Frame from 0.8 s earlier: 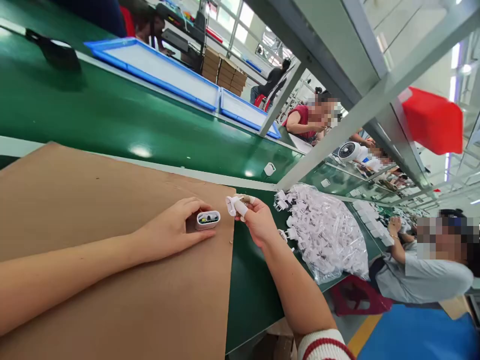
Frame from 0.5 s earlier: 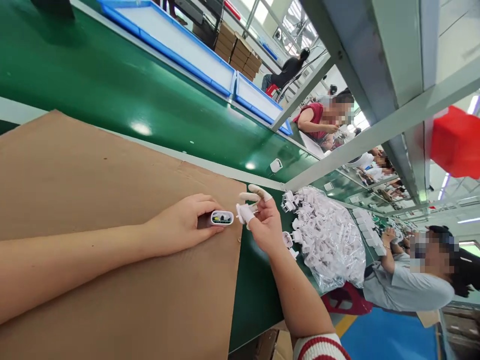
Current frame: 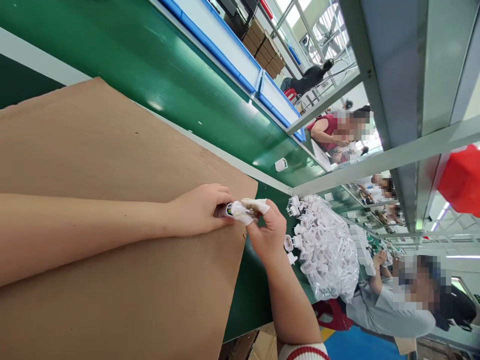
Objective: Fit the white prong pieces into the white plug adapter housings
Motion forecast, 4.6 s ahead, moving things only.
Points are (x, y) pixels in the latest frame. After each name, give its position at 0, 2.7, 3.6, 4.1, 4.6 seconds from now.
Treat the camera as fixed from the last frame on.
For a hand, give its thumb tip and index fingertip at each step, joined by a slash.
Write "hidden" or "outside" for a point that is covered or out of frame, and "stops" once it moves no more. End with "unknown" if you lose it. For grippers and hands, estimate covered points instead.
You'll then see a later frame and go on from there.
white adapter housing: (228, 210) (236, 124) stops
white prong piece: (236, 209) hidden (127, 36) (127, 36) hidden
white adapter housing: (281, 164) hidden (231, 210) stops
white prong piece: hidden (275, 207) (237, 211) stops
right hand: (241, 210)/(241, 202) (270, 209)/(271, 203) (247, 216)/(238, 205) (247, 216)/(236, 210) (250, 215)/(237, 205)

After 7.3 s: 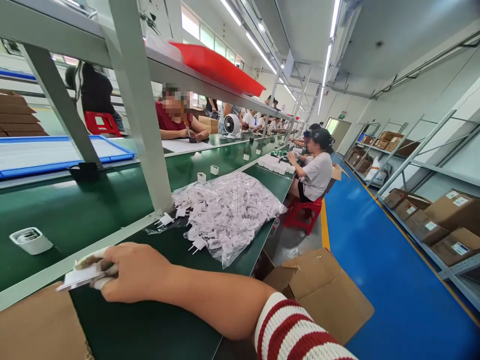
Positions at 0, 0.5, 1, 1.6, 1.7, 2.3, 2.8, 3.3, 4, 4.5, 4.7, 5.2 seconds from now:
white adapter housing: (31, 241) outside outside outside outside outside outside outside outside outside outside hidden
white prong piece: (77, 279) (54, 339) outside hidden hidden hidden hidden hidden hidden hidden hidden hidden
right hand: (92, 295)/(87, 276) (50, 350)/(57, 322) unknown

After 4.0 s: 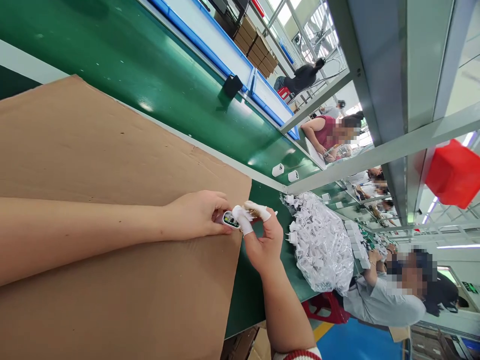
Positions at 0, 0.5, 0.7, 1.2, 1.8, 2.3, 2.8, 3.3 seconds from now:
white adapter housing: (230, 220) (225, 219) (220, 218) (220, 219) (241, 233) (227, 183) (213, 128) (213, 128)
white prong piece: (238, 213) (231, 217) (225, 216) (226, 219) (251, 237) (238, 181) (224, 119) (224, 119)
white adapter housing: (277, 170) (277, 170) (277, 170) (277, 170) (277, 170) (277, 170) (250, 156) (252, 224)
white prong piece: hidden hidden hidden hidden (278, 221) (273, 217) (282, 215) (265, 220)
left hand: (234, 229)/(220, 226) (231, 229)/(220, 226) (232, 228)/(218, 225) (231, 228)/(216, 225) (238, 231)/(231, 222) unknown
right hand: (243, 218)/(244, 205) (239, 222)/(237, 213) (237, 221)/(231, 209) (242, 221)/(233, 216) (232, 218)/(231, 213) (270, 213)/(266, 208) (267, 205)/(271, 201) (256, 213)/(252, 202)

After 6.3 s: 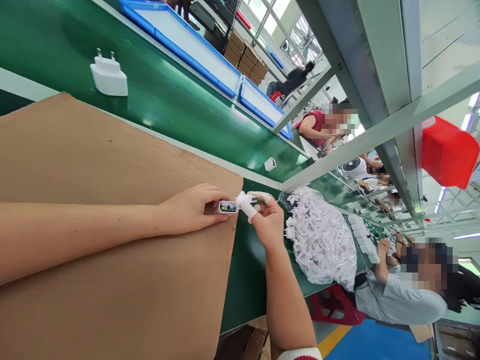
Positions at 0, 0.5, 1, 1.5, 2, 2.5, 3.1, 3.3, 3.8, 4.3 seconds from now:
white adapter housing: (228, 207) (215, 207) (201, 208) (200, 209) (251, 208) (225, 132) stops
white prong piece: (241, 200) (216, 206) (197, 207) (206, 207) (260, 206) (232, 122) stops
white adapter housing: (270, 164) (270, 164) (270, 164) (270, 164) (270, 164) (270, 164) (250, 167) (242, 213) (214, 207) (206, 208)
white prong piece: hidden hidden hidden hidden hidden (293, 207) (267, 204) (255, 212) (225, 207) (221, 208)
left hand: (230, 216)/(231, 208) (231, 215)/(225, 214) (228, 215)/(222, 215) (229, 216)/(221, 218) (234, 203)/(225, 198) unknown
right hand: (242, 206)/(248, 195) (239, 207)/(231, 196) (241, 207)/(228, 200) (237, 207)/(231, 204) (254, 198)/(260, 188) (276, 202)/(282, 199) (261, 200)/(259, 196) (250, 204)/(250, 199) (235, 212)/(224, 201) (238, 211)/(224, 205)

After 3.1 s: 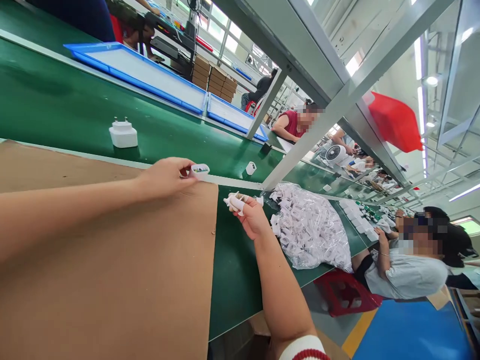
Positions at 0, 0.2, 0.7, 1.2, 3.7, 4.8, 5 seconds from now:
white adapter housing: (199, 170) (196, 214) (176, 215) (167, 216) outside stops
white prong piece: (233, 203) (222, 213) (187, 213) (181, 215) outside stops
white adapter housing: (251, 168) (251, 168) (251, 168) (251, 168) (195, 217) (182, 220) (180, 219)
white prong piece: hidden hidden hidden hidden (230, 214) (197, 210) (194, 211)
left hand: (199, 179)/(195, 176) (195, 222)/(198, 213) (197, 223)/(191, 225) (196, 223)/(183, 228) (198, 226)/(194, 220) (188, 227)/(186, 226) (185, 227)/(183, 227)
right hand: (228, 200)/(230, 198) (216, 207)/(219, 202) (207, 218)/(193, 210) (211, 216)/(194, 213) (229, 214)/(227, 209) (193, 209)/(201, 201) (195, 214)/(197, 206)

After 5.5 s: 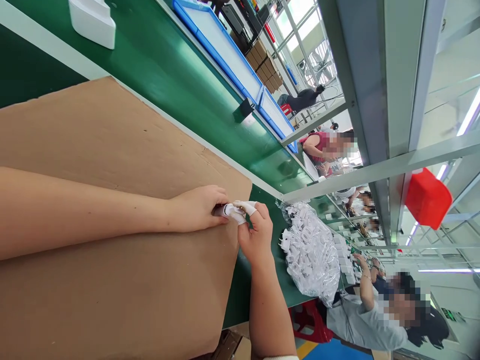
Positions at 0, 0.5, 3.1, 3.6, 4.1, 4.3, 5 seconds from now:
white adapter housing: (224, 210) (223, 210) hidden hidden (233, 213) (234, 215) (231, 137)
white prong piece: (231, 210) (231, 210) hidden hidden (236, 208) (237, 210) (234, 129)
white prong piece: hidden hidden hidden hidden hidden (282, 252) (264, 206)
clear bag of white prong pieces: (311, 253) (311, 253) (322, 254) (331, 245) (337, 262) stops
right hand: (244, 215)/(233, 204) (244, 216)/(230, 207) (306, 280)/(309, 277) (334, 263)/(333, 259) (295, 270)/(294, 260) (282, 256)/(278, 247) (266, 203)/(266, 203)

